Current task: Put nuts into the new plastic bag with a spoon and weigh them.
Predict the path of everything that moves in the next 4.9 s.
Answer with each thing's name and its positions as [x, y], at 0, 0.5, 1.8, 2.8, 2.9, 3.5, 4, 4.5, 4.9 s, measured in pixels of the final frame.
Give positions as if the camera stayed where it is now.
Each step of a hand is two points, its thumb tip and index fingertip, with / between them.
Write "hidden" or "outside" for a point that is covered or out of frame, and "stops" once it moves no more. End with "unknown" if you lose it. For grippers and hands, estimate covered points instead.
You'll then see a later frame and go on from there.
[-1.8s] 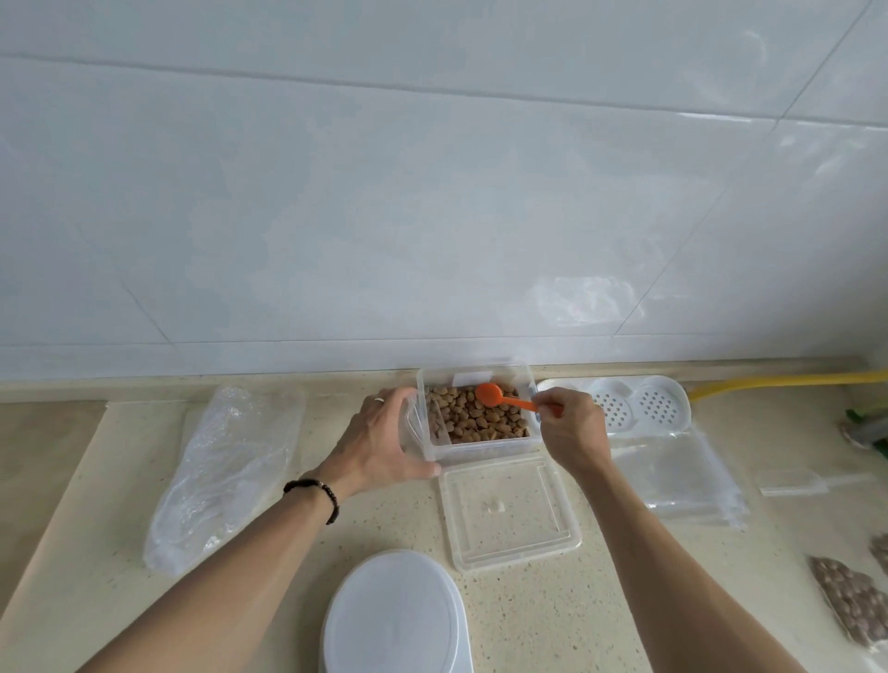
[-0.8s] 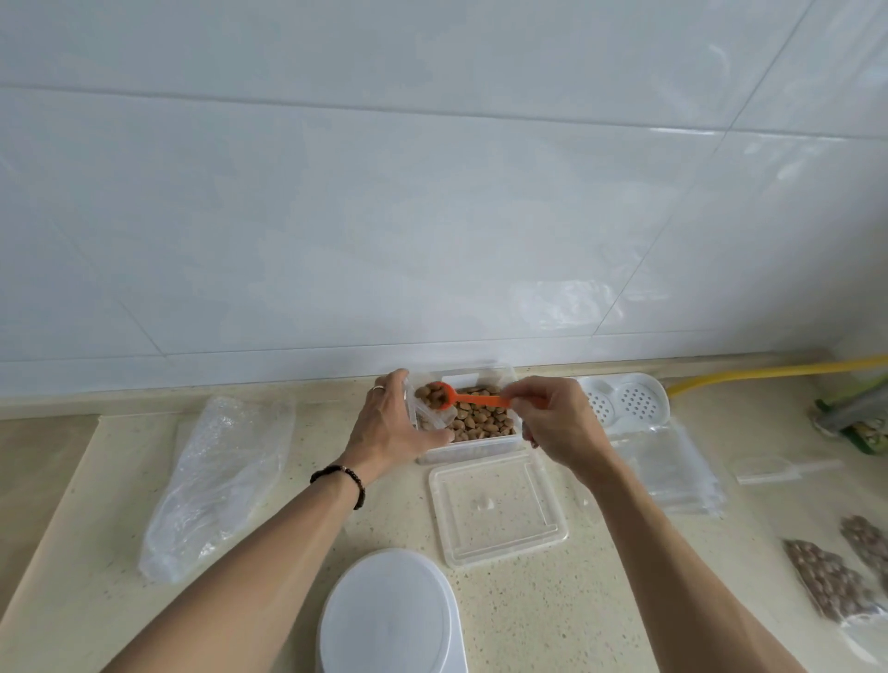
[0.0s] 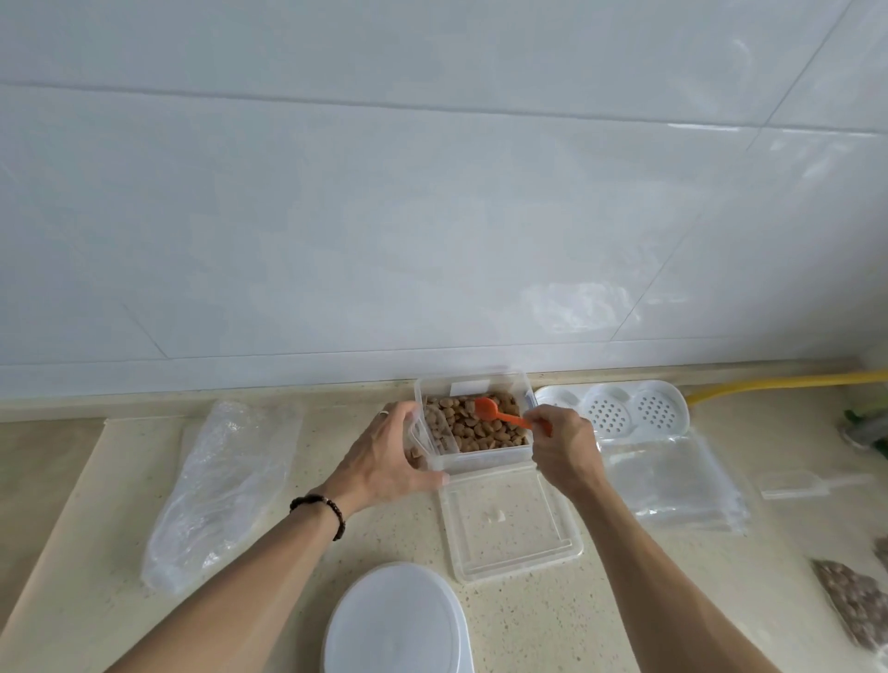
orange plastic spoon: [508, 418] [502, 424] [489, 422] [490, 403] [477, 408] [503, 382] [662, 631] outside outside
clear zip bag for nuts: [422, 441] [423, 432] [431, 433] [437, 410] [435, 411] [422, 417] [602, 600] outside [634, 667]
left hand: [450, 478]/[422, 405] [447, 459]/[411, 393] [452, 465]/[427, 399] [462, 436]/[421, 376] [464, 434]/[424, 374] [460, 437]/[405, 365] [664, 670]/[603, 516] outside/[663, 599] outside/[647, 565]
right hand: [541, 422]/[521, 424] [533, 438]/[522, 431] [519, 424]/[502, 423] [536, 410]/[516, 402] [519, 410]/[499, 407] [558, 415]/[547, 397] outside outside [683, 622]/[668, 627]

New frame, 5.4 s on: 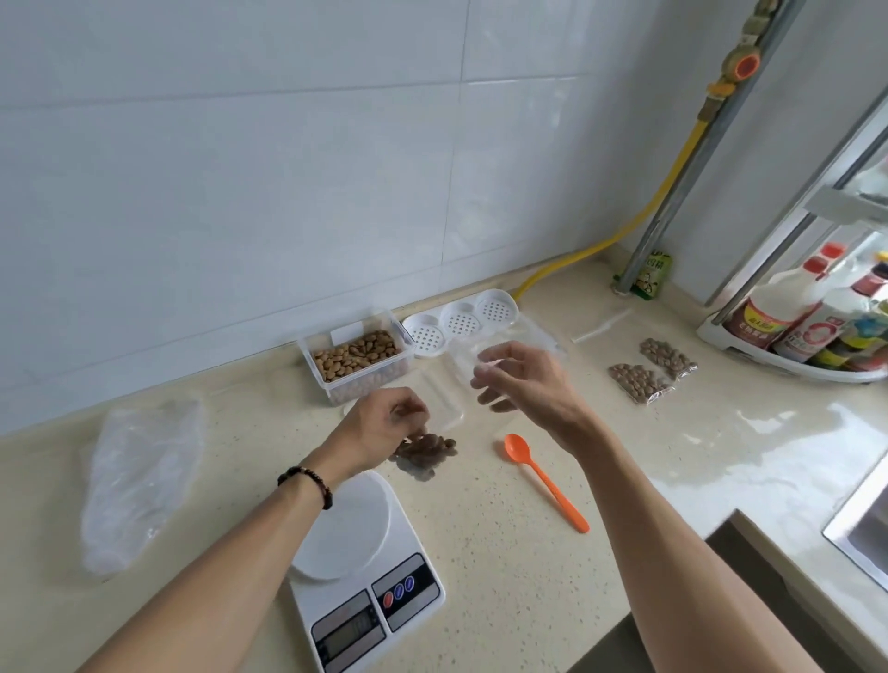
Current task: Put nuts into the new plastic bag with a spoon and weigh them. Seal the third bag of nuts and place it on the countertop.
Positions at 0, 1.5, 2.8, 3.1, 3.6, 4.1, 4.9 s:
clear zip bag for nuts: [438, 420] [346, 514] [346, 514] [374, 495] [369, 444] [372, 415] [402, 404]
left hand: [422, 417]/[426, 421] [307, 627]/[270, 570] [348, 521]/[323, 476] [388, 450]/[372, 416] [365, 375]/[367, 386] [362, 351]/[365, 365] [390, 328]/[395, 349]
right hand: [478, 367]/[479, 367] [391, 522]/[383, 470] [424, 469]/[433, 425] [430, 468]/[444, 448] [406, 390]/[407, 398] [415, 360]/[417, 376] [409, 343]/[413, 354]

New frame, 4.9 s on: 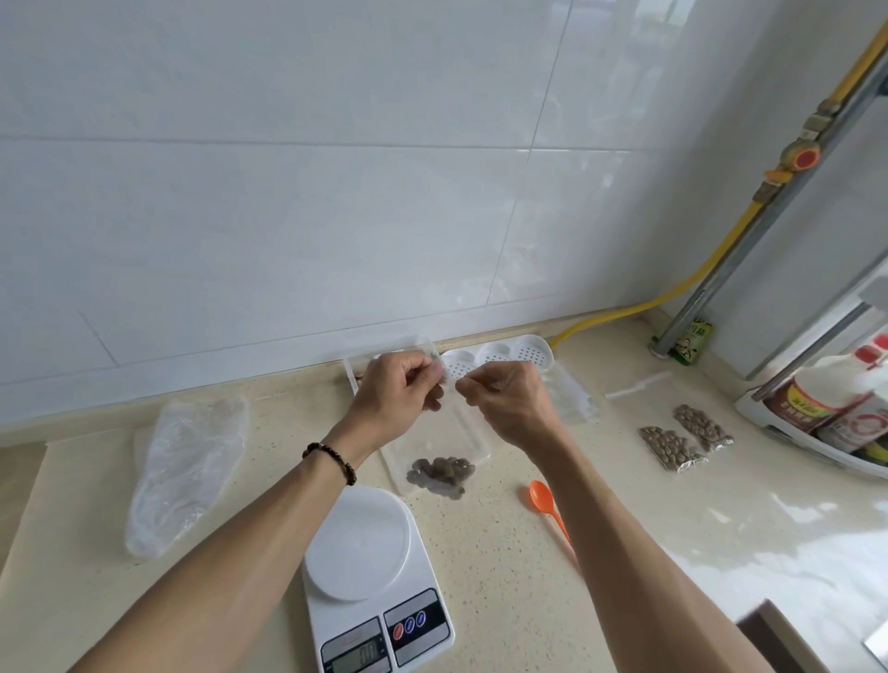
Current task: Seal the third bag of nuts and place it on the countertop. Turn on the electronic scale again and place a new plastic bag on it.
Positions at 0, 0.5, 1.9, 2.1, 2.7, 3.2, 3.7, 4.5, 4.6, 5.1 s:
clear zip bag for nuts: [441, 437] [535, 412] [685, 414] [691, 418] stops
clear zip bag for nuts: hidden hidden [540, 400] [540, 400] [547, 395] [548, 371] [394, 465] [361, 532] stops
left hand: [440, 363]/[442, 383] [535, 357]/[541, 367] [648, 385]/[639, 364] [596, 402]/[587, 378] [539, 429]/[533, 409] [501, 372]/[493, 357] [321, 476]/[324, 456] [292, 546]/[270, 517] [298, 578]/[274, 545] outside/[301, 654]
right hand: [456, 380]/[459, 390] [556, 357]/[555, 376] [720, 413]/[715, 409] [647, 391]/[645, 384] [588, 390]/[581, 389] [590, 360]/[585, 363] [460, 469]/[455, 477] [445, 510]/[457, 498] [441, 535]/[448, 512] [428, 666]/[425, 601]

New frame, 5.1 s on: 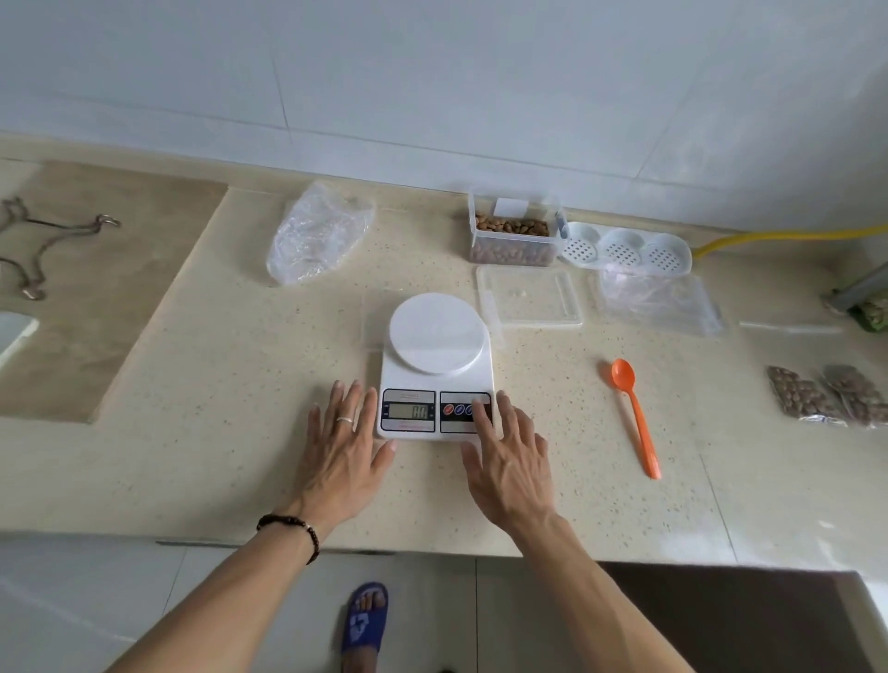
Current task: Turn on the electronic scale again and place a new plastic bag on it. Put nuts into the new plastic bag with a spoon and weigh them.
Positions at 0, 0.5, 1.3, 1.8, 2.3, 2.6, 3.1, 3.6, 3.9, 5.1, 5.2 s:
orange plastic spoon: [637, 413] [637, 413] [637, 413] [625, 401] [550, 300] [509, 286] [525, 231] [538, 220] [545, 215] [547, 195] [545, 186]
clear zip bag for nuts: [433, 325] [433, 325] [433, 325] [433, 325] [433, 325] [471, 308] [498, 246] [474, 221] [468, 208] [493, 192] [502, 184]
left hand: [391, 439]/[368, 386] [396, 441]/[368, 387] [474, 435]/[455, 386] [526, 411]/[512, 364] [495, 330]/[473, 273] [492, 320]/[474, 262] [515, 277]/[499, 206] [495, 247]/[472, 194] [489, 235]/[468, 190] [508, 210]/[481, 172] [520, 203]/[490, 165]
right hand: [466, 438]/[479, 395] [464, 447]/[474, 403] [559, 429]/[583, 399] [647, 432]/[638, 436] [546, 327]/[541, 329] [502, 314]/[496, 313] [515, 263]/[509, 260] [559, 234]/[547, 245] [565, 207]/[559, 203] [580, 198]/[574, 196] [580, 185]/[570, 179]

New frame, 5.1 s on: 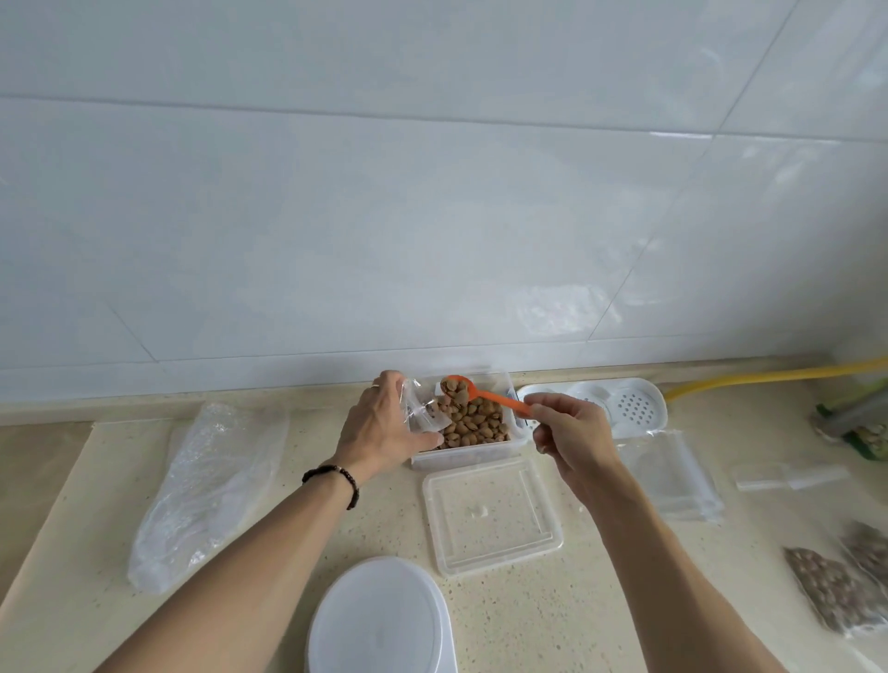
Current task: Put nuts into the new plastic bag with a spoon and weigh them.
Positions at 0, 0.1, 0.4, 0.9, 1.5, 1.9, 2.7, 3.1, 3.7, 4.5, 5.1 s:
orange plastic spoon: [491, 397] [487, 395] [477, 399] [478, 416] [477, 412] [472, 400] [480, 431] [486, 426] [464, 404] [461, 428] [491, 388]
clear zip bag for nuts: [425, 411] [433, 404] [430, 408] [403, 430] [406, 419] [430, 406] [412, 424] [412, 420] [431, 408] [412, 421] [420, 408]
left hand: [446, 435]/[407, 382] [459, 427]/[416, 374] [456, 431]/[408, 374] [429, 465]/[398, 402] [428, 450]/[393, 390] [456, 428]/[412, 375] [434, 457]/[402, 392] [433, 453]/[401, 392] [456, 434]/[413, 376] [431, 454]/[402, 391] [441, 439]/[404, 381]
right hand: [531, 414]/[523, 409] [528, 405]/[515, 399] [511, 398]/[496, 397] [506, 418]/[491, 418] [509, 429]/[499, 422] [506, 397]/[490, 399] [518, 429]/[498, 430] [517, 440]/[507, 433] [493, 400]/[477, 400] [494, 431]/[479, 428] [534, 410]/[523, 402]

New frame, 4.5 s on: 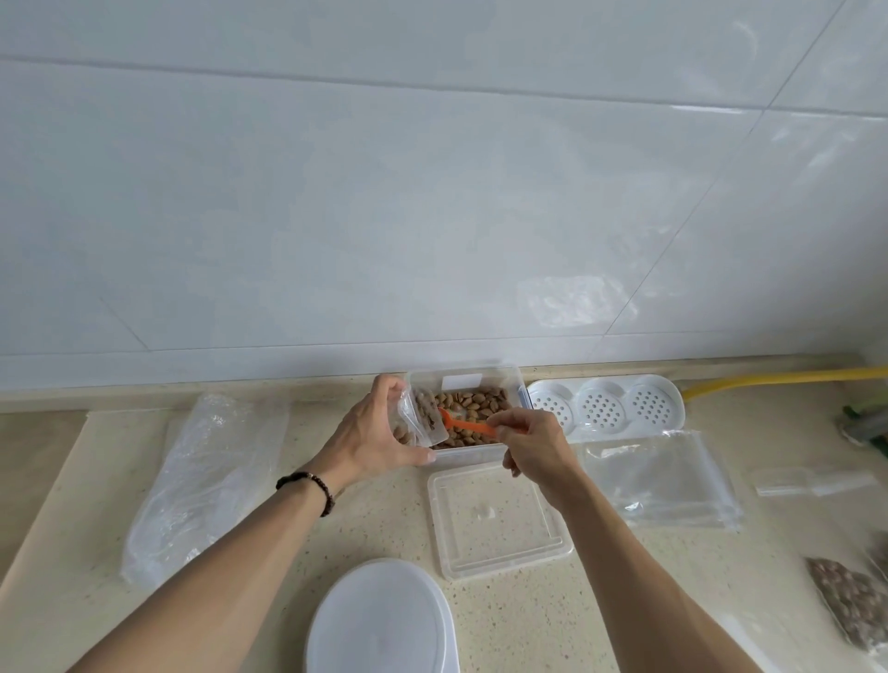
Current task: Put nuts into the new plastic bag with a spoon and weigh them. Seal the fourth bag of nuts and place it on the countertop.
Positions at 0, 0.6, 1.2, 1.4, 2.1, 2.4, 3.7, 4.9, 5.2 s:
orange plastic spoon: [469, 426] [501, 384] [489, 372] [531, 368] [598, 617] [595, 618] [615, 591] stops
clear zip bag for nuts: [418, 419] [426, 406] [411, 403] [435, 415] [636, 656] [645, 663] [423, 617] outside outside
left hand: [437, 453]/[407, 386] [448, 439]/[410, 376] [447, 427]/[398, 353] [477, 445]/[422, 353] outside/[634, 528] outside/[641, 535] [394, 598]/[392, 600] outside outside
right hand: [504, 430]/[488, 427] [548, 411]/[536, 402] [527, 393]/[505, 387] [586, 428]/[571, 405] outside outside [506, 595]/[505, 597] outside/[470, 664] outside/[461, 655]

